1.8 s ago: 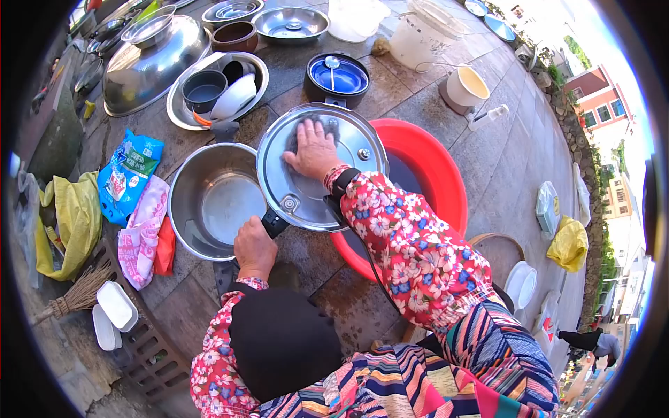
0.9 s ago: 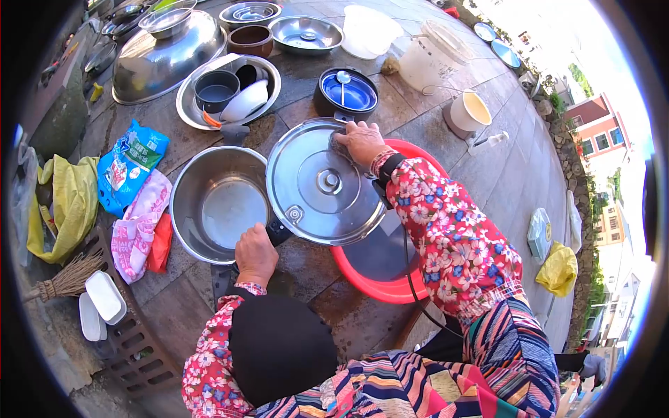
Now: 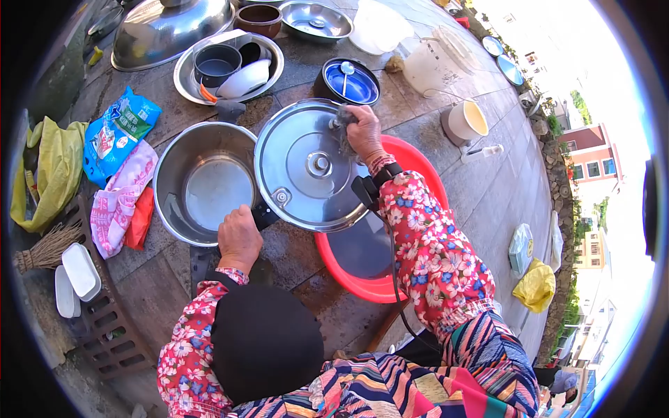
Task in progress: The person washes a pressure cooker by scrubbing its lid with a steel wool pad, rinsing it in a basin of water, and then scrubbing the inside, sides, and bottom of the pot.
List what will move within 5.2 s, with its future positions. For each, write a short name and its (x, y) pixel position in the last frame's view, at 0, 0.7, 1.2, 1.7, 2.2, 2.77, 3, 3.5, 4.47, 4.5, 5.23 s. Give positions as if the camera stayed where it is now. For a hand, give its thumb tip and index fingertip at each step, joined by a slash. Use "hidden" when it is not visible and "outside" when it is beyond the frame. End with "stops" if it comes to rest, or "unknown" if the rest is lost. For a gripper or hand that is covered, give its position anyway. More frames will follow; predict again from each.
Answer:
grey steel wool pad: (345, 125) (331, 137) (346, 135) (332, 201) (366, 195) (345, 208) (382, 168) (304, 228) hidden hidden hidden
right hand: (353, 122)/(344, 108) (335, 137)/(328, 133) (354, 145)/(348, 128) (336, 203)/(322, 206) (360, 219)/(353, 228) (333, 223)/(318, 222) (385, 195)/(381, 199) (306, 222)/(282, 219) (381, 185)/(380, 182) (382, 185)/(381, 180) (364, 153)/(367, 151)

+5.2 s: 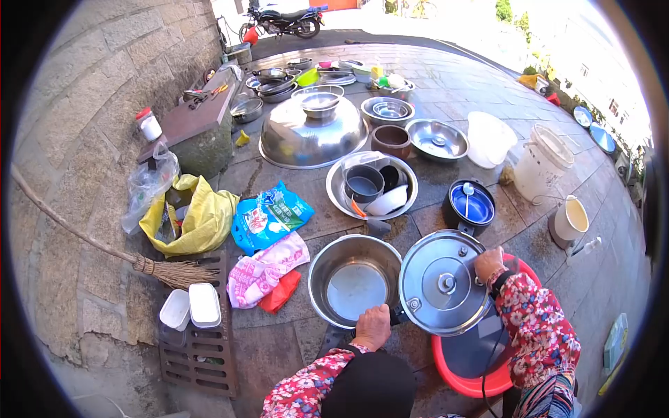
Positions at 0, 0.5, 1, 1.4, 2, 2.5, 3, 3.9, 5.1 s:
steel pressure cooker lid: (445, 283) (447, 282) (442, 283) (442, 282) (448, 282) (449, 280) (471, 292) (508, 311) (502, 310)
grey steel wool pad: hidden hidden (418, 240) (417, 241) (429, 333) (436, 324) (507, 347) hidden hidden
left hand: (383, 318)/(382, 314) (384, 319)/(383, 315) (384, 320)/(383, 315) (383, 319)/(383, 314) (383, 318)/(384, 313) (383, 317)/(383, 313) (407, 290)/(413, 284) (515, 270)/(513, 269) (481, 279)/(485, 278)
right hand: (480, 269)/(483, 267) (437, 330)/(435, 325) (420, 253)/(419, 242) (427, 250)/(426, 248) (457, 329)/(449, 331) (462, 331)/(453, 310) (517, 352)/(513, 343) (534, 291)/(524, 286) (479, 346)/(476, 349)

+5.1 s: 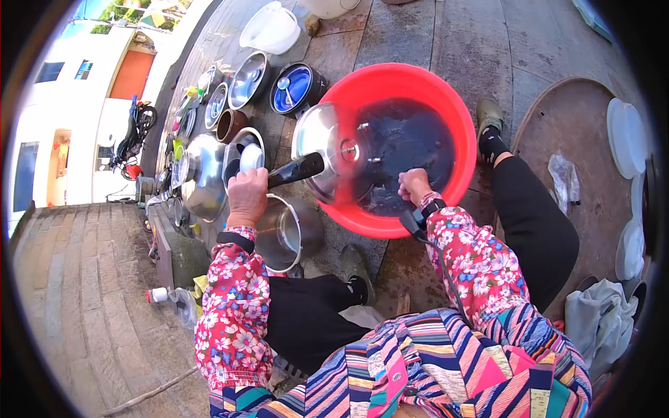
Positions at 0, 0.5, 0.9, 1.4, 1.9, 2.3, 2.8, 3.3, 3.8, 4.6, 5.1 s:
steel pressure cooker lid: (334, 153) (329, 156) (336, 163) (341, 143) (289, 167) (304, 197) (302, 196) (297, 196) (266, 211) (270, 219) (271, 213)
grey steel wool pad: hidden hidden hidden hidden hidden hidden hidden (373, 185) (405, 184) (397, 168) (404, 176)
left hand: (259, 181)/(259, 178) (264, 175)/(265, 172) (281, 184)/(284, 174) (269, 169)/(270, 164) (235, 243)/(233, 238) (278, 263)/(271, 256) (287, 262)/(278, 259) (295, 257)/(284, 248) (292, 270)/(287, 272) (266, 288)/(258, 287) (286, 275)/(279, 274)
right hand: (398, 174)/(399, 180) (336, 138)/(326, 145) (422, 130)/(421, 131) (390, 188)/(390, 187) (395, 192)/(387, 187) (398, 201)/(397, 199) (425, 184)/(427, 179) (378, 171)/(368, 165) (401, 167)/(390, 161) (411, 154)/(397, 154) (415, 158)/(403, 160)

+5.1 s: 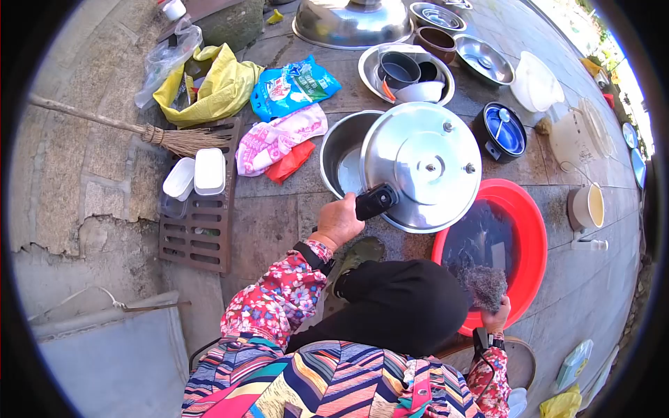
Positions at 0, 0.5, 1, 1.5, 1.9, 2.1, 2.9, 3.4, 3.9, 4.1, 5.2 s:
steel pressure cooker lid: (422, 167) (323, 94) (287, 130) stops
steel pressure cooker pot: (346, 156) (346, 156) (346, 156) (346, 156) (385, 156) (400, 157) (441, 170) (514, 242) (500, 257) (487, 239) (474, 241)
grey steel wool pad: (482, 286) (482, 284) (477, 289) (495, 290) (500, 302) (494, 300) (461, 241) (520, 261) (495, 265) (494, 262) (485, 240)
left hand: (359, 216)/(352, 203) (298, 165)/(288, 160) (290, 174)/(283, 176) (331, 204)/(334, 216) (359, 203)/(359, 210) (385, 192)/(389, 201) (448, 194)/(443, 210) (535, 290)/(522, 292) (504, 279)/(501, 273) (480, 258)/(480, 249) (465, 207)/(473, 200)
right hand: (500, 295)/(495, 284) (497, 296)/(493, 287) (494, 293)/(489, 284) (508, 301)/(503, 288) (510, 314)/(509, 308) (501, 312)/(505, 306) (458, 256)/(456, 248) (521, 265)/(522, 255) (492, 269)/(495, 260) (482, 262)/(483, 258) (485, 241)/(484, 232)

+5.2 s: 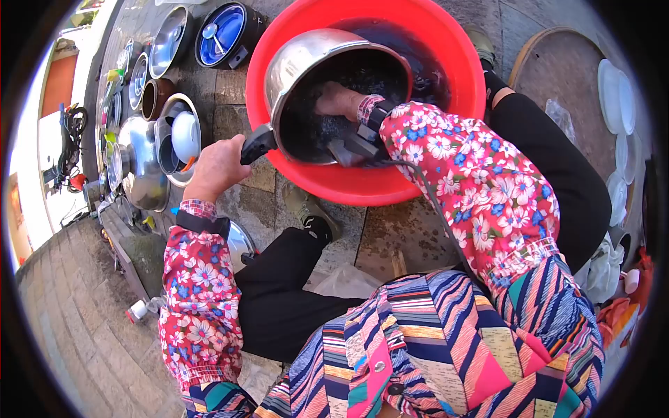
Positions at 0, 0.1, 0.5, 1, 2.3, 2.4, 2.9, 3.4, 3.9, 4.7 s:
steel pressure cooker pot: (339, 96) (336, 98) (328, 88) (333, 108) (341, 109) (343, 106) (324, 90) (314, 85) (298, 97) (286, 106)
grey steel wool pad: (317, 104) (316, 144) (334, 122) (360, 93) (362, 161) (308, 178) (267, 142) (257, 107) (259, 135) (255, 190)
left hand: (244, 166)/(238, 152) (241, 163)/(236, 148) (235, 159)/(232, 151) (268, 191)/(255, 174) (261, 186)/(262, 177) (263, 185)/(264, 177) (282, 187)/(277, 179) (279, 188)/(278, 179) (276, 189)/(274, 186) (282, 185)/(280, 178)
right hand: (313, 110)/(309, 102) (318, 145)/(314, 137) (412, 136)/(401, 128) (360, 114)/(350, 104) (357, 183)/(355, 170) (320, 190)/(315, 177) (272, 151)/(271, 132) (248, 98)/(259, 96) (256, 136)/(261, 124) (277, 194)/(249, 179)

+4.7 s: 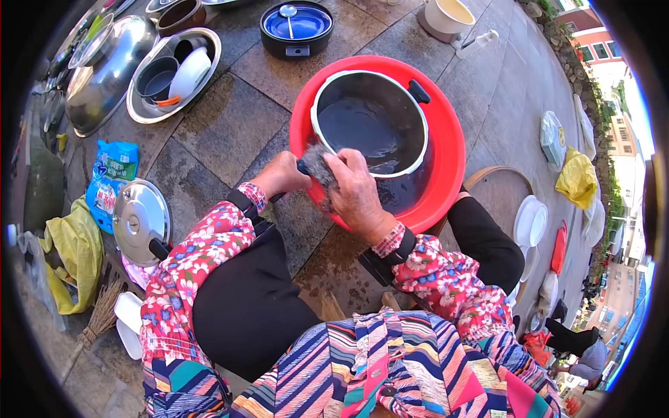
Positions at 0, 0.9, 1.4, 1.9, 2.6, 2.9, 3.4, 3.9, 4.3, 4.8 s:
grey steel wool pad: (319, 167) (299, 158) (299, 156) (315, 164) (318, 161) (293, 175) (279, 187) (292, 171) (369, 125) (328, 144)
left hand: (308, 180)/(304, 174) (304, 177)/(297, 172) (311, 170)/(301, 172) (308, 180)/(296, 172) (311, 183)/(300, 173) (277, 146)/(295, 173) (262, 142)/(296, 171) (275, 157)/(285, 163) (273, 155)/(280, 148) (317, 149)/(305, 136)
right hand: (336, 183)/(328, 155) (310, 160)/(309, 151) (311, 167)/(306, 146) (324, 174)/(323, 155) (327, 175)/(325, 150) (294, 198)/(286, 167) (285, 213)/(266, 189) (307, 187)/(291, 170) (366, 116)/(362, 108) (333, 159)/(328, 142)

